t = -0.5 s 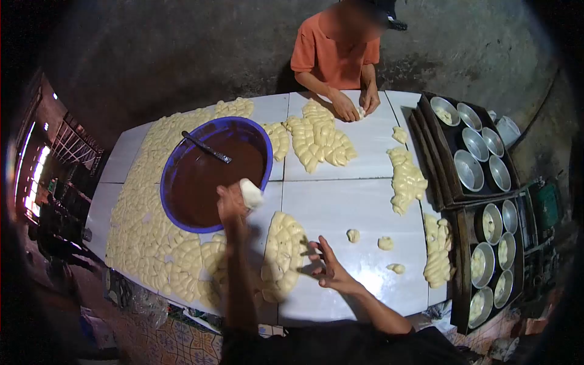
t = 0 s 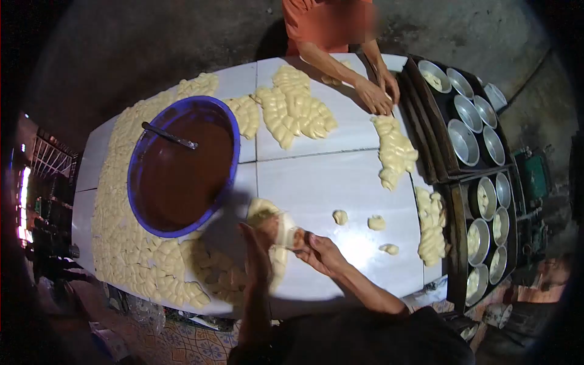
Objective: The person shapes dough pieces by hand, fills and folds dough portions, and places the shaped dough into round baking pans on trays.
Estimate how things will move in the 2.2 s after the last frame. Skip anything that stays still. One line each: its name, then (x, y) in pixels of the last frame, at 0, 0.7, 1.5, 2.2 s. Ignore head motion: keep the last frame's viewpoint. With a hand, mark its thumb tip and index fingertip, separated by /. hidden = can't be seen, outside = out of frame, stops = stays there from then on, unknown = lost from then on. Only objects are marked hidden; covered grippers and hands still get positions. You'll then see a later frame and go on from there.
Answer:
flattened dough piece: (286, 232) (351, 290) (352, 270) (350, 275)
left hand: (242, 221)/(266, 211) (348, 280)/(346, 278) (350, 282)/(350, 263) (295, 291)/(335, 258)
right hand: (309, 237)/(300, 230) (353, 286)/(349, 280) (382, 262)/(382, 251) (345, 295)/(333, 248)

